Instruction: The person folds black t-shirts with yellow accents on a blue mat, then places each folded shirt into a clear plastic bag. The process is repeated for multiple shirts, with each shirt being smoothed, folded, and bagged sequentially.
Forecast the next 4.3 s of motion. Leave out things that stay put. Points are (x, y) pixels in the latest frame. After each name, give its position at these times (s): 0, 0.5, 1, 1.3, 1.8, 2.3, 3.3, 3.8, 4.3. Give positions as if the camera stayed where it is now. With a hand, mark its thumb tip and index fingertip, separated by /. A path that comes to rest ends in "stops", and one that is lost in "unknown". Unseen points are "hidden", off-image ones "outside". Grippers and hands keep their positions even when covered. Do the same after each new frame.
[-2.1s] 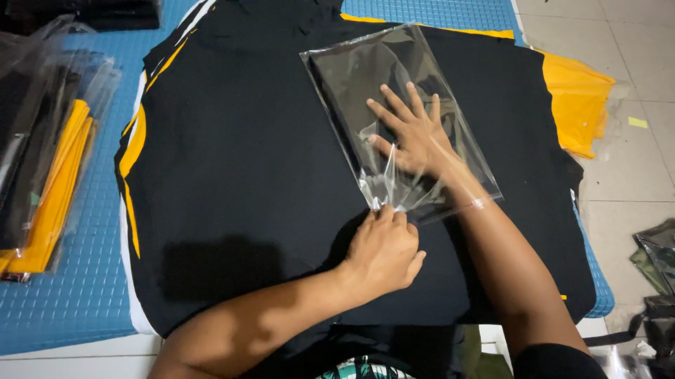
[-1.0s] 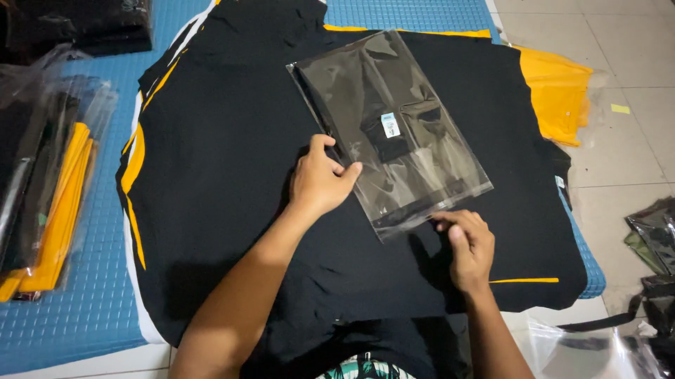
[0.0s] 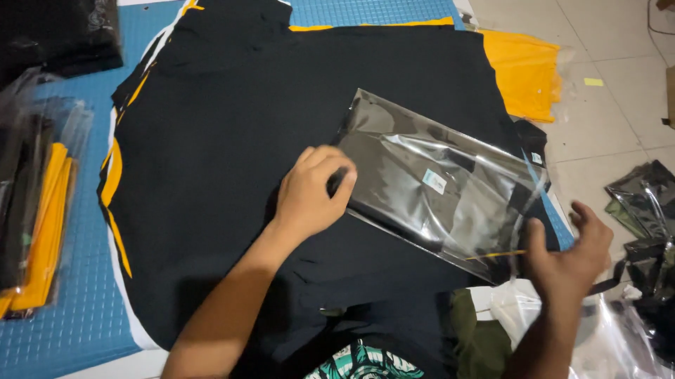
folded black t-shirt in clear plastic bag: (432, 184) (436, 177) (402, 190) (351, 188) (323, 193) (247, 213) (120, 257) outside outside
left hand: (352, 173)/(354, 171) (401, 171)/(394, 127) (368, 190)/(338, 157) (294, 207)/(265, 190) (274, 221)/(248, 232) (199, 267)/(178, 248) (96, 284)/(105, 288) outside outside
right hand: (532, 222)/(564, 203) (396, 200)/(439, 153) (413, 211)/(434, 151) (430, 204)/(450, 177) (404, 166)/(403, 167) (356, 166)/(358, 167) (273, 167)/(280, 166) (64, 129)/(72, 130) (22, 135)/(22, 132)

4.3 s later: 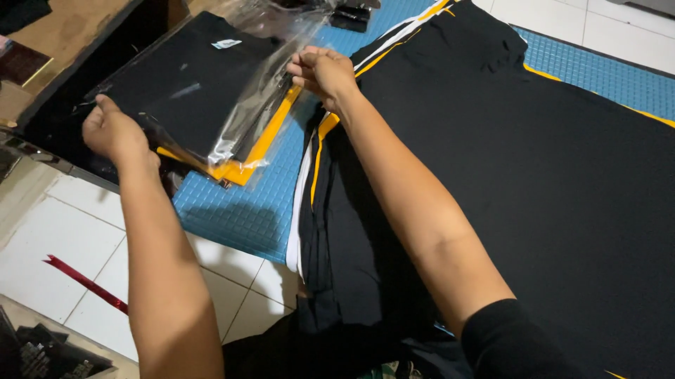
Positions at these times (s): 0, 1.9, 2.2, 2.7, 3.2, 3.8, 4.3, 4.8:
folded black t-shirt in clear plastic bag: (195, 89) (236, 90) stops
black t-shirt with small hem label: (506, 211) (506, 211) (506, 211) (524, 211) (527, 214) (498, 197) (537, 216) (542, 172)
right hand: (306, 55)/(305, 52) (656, 319)/outside outside outside outside outside outside outside

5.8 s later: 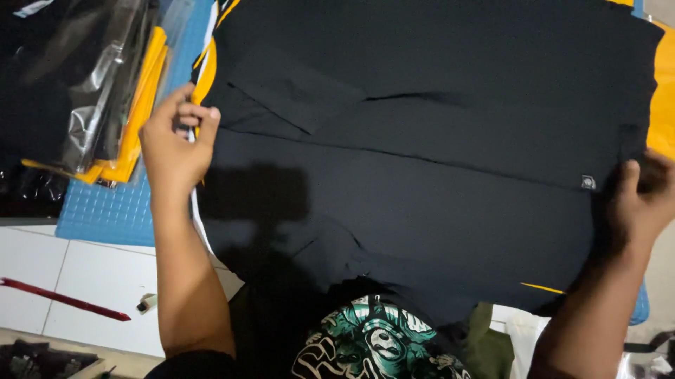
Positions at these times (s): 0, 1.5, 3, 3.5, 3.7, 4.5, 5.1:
black t-shirt with small hem label: (422, 84) (443, 83) (418, 71) (385, 68) (376, 61) (375, 67) (388, 70)
left hand: (214, 111)/(196, 86) (357, 154)/(361, 147) (468, 186)/(480, 141) (425, 227)/(444, 178) (408, 243)/(431, 192) (350, 145)/(348, 140) (233, 102)/(217, 91)
right hand: (633, 164)/(645, 155) (631, 165)/(641, 158) (595, 138)/(624, 114) (418, 140)/(400, 122) (376, 141)/(356, 122) (336, 126)/(331, 93) (287, 39)/(305, 16)

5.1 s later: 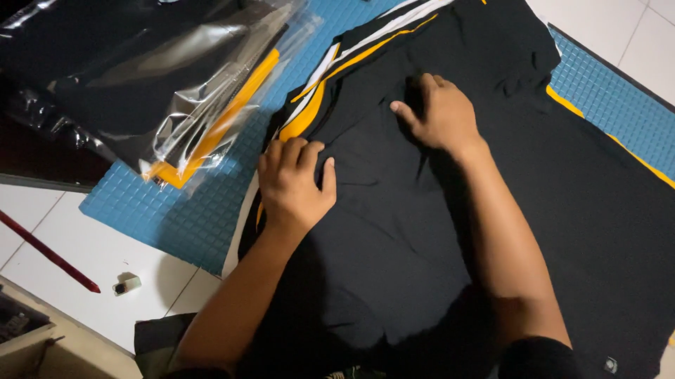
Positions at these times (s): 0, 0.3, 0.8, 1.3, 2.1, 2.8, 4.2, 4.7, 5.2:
left hand: (328, 159)/(320, 145) (320, 160)/(317, 154) (339, 151)/(338, 146) (426, 168)/(409, 127) (436, 176)/(409, 121) (431, 175)/(403, 115) (320, 144)/(309, 110) (354, 151)/(353, 131) (359, 163)/(350, 119)
right hand: (395, 109)/(418, 93) (413, 94)/(426, 90) (414, 91)/(424, 88) (446, 146)/(449, 116) (455, 159)/(462, 132) (409, 93)/(426, 101) (421, 123)/(446, 109) (408, 155)/(421, 157) (414, 212)/(416, 194)

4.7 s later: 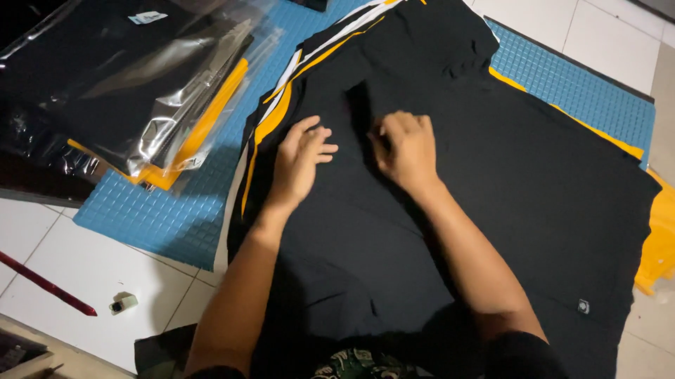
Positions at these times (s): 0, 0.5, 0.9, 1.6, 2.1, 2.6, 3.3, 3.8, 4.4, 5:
black t-shirt with small hem label: (464, 168) (462, 173) (463, 167) (458, 165) (458, 165) (459, 163) (455, 166) (455, 168) (447, 165) (443, 164)
left hand: (319, 133)/(318, 118) (327, 146)/(315, 109) (327, 148)/(337, 127) (383, 169)/(386, 136) (381, 172)/(377, 138) (369, 165)/(358, 124) (382, 65)/(377, 50) (376, 48)/(373, 32) (372, 46)/(371, 32) (372, 36)/(375, 31)
right hand: (372, 137)/(382, 136) (383, 186)/(381, 168) (385, 197)/(382, 194) (521, 240)/(540, 212) (564, 256)/(587, 230) (593, 257)/(615, 237) (574, 185)/(596, 167) (622, 161)/(621, 152) (636, 172)/(634, 163) (645, 174)/(640, 166)

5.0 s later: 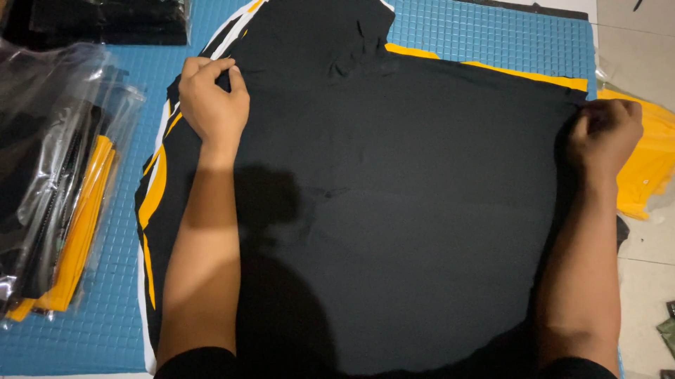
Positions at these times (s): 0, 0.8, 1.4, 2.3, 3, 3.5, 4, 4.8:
black t-shirt with small hem label: (374, 168) (375, 169) (378, 169) (394, 167) (393, 169) (390, 165) stops
left hand: (230, 68)/(233, 61) (241, 81)/(236, 75) (234, 76)/(229, 69) (210, 120)/(206, 108) (206, 174)/(205, 170) (204, 170)/(200, 167) (200, 175)/(201, 173) (197, 173)/(200, 173)
right hand: (593, 115)/(585, 106) (588, 115)/(583, 104) (596, 113)/(592, 107) (627, 164)/(622, 158) (622, 183)/(618, 173) (628, 183)/(630, 178) (618, 205)/(615, 202) (610, 223)/(604, 219)

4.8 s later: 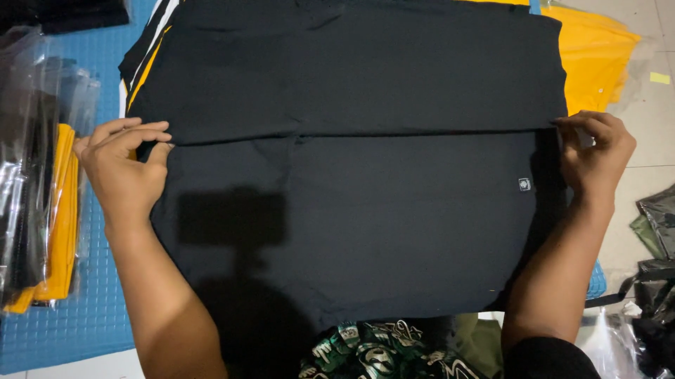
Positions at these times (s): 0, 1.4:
left hand: (166, 141)/(169, 139) (202, 132)/(168, 95)
right hand: (565, 123)/(559, 120) (344, 106)/(349, 99)

